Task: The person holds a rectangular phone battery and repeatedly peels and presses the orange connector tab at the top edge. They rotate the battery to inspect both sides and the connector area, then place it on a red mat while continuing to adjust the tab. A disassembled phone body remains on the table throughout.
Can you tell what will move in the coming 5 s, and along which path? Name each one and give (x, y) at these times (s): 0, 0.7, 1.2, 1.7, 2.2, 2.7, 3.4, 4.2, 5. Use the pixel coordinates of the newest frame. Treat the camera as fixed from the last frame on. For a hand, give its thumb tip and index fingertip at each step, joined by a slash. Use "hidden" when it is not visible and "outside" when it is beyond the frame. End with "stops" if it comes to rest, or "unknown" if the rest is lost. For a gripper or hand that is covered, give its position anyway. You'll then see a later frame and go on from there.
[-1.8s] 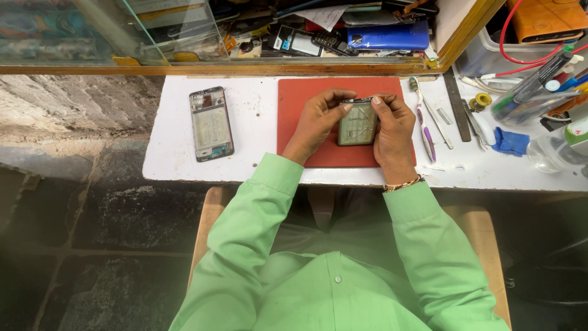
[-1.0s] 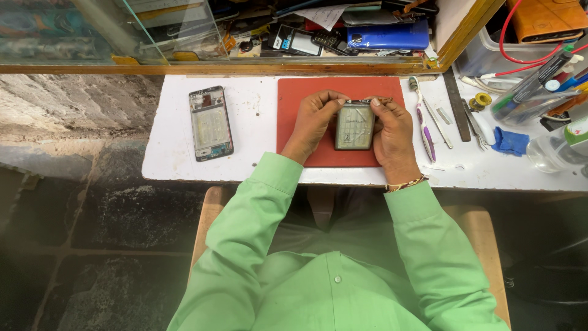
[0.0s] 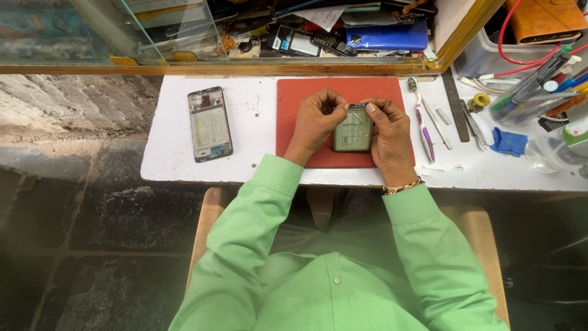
grey rectangular phone battery with orange connector tab: (354, 129) (354, 129) (357, 126) (357, 101) (356, 114) (352, 121) (353, 121) (355, 122) (351, 129)
left hand: (347, 106)/(344, 107) (350, 108)/(346, 108) (355, 113)/(350, 105) (357, 116)/(351, 100) (346, 105)/(332, 76) (341, 102)/(343, 91) (343, 104)/(336, 96) (338, 99)/(338, 96) (333, 98)/(335, 104)
right hand: (371, 107)/(367, 104) (368, 111)/(365, 105) (375, 106)/(377, 97) (355, 118)/(367, 94) (368, 109)/(364, 96) (361, 111)/(368, 92) (361, 111)/(367, 95) (362, 114)/(367, 99) (358, 117)/(357, 104)

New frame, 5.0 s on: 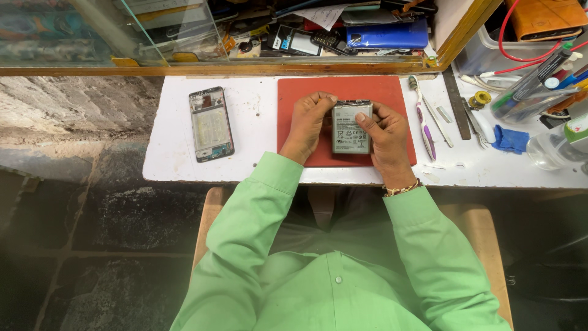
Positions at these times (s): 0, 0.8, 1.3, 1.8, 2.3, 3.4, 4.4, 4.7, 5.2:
left hand: (334, 97)/(335, 103) (337, 99)/(338, 104) (344, 103)/(343, 109) (348, 111)/(345, 115) (348, 116)/(343, 123) (349, 115)/(345, 123) (366, 116)/(356, 120) (359, 114)/(357, 118) (350, 123)/(345, 117)
right hand: (359, 116)/(357, 102) (357, 118)/(356, 108) (378, 110)/(370, 104) (385, 114)/(376, 111) (385, 118)/(378, 122) (366, 121)/(364, 118) (384, 117)/(372, 116) (383, 117)/(372, 116) (378, 119)/(370, 116)

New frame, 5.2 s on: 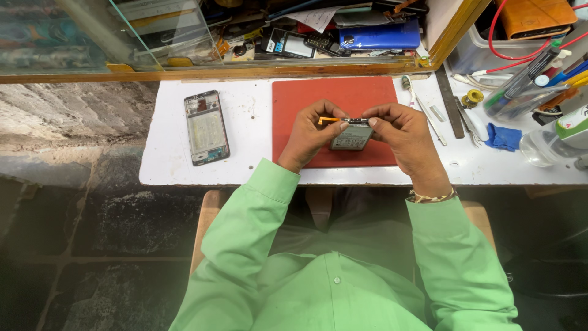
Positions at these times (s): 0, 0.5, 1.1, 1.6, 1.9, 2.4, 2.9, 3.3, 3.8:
grey rectangular phone battery with orange connector tab: (352, 135) (354, 137) (355, 136) (355, 136) (353, 135) (351, 135) (351, 136) (352, 134) (337, 130)
left hand: (345, 124)/(340, 118) (348, 128)/(343, 123) (349, 126)/(345, 121) (343, 121)/(343, 121) (343, 118)/(345, 120) (342, 119)/(342, 121) (345, 120)/(344, 124) (342, 130)/(343, 121) (348, 114)/(346, 108)
right hand: (373, 119)/(365, 116) (374, 120)/(368, 120) (370, 119)/(366, 120) (374, 121)/(367, 121) (371, 121)/(367, 119) (369, 122)/(364, 120) (368, 122)/(363, 120) (369, 119)/(365, 119) (363, 141)/(357, 136)

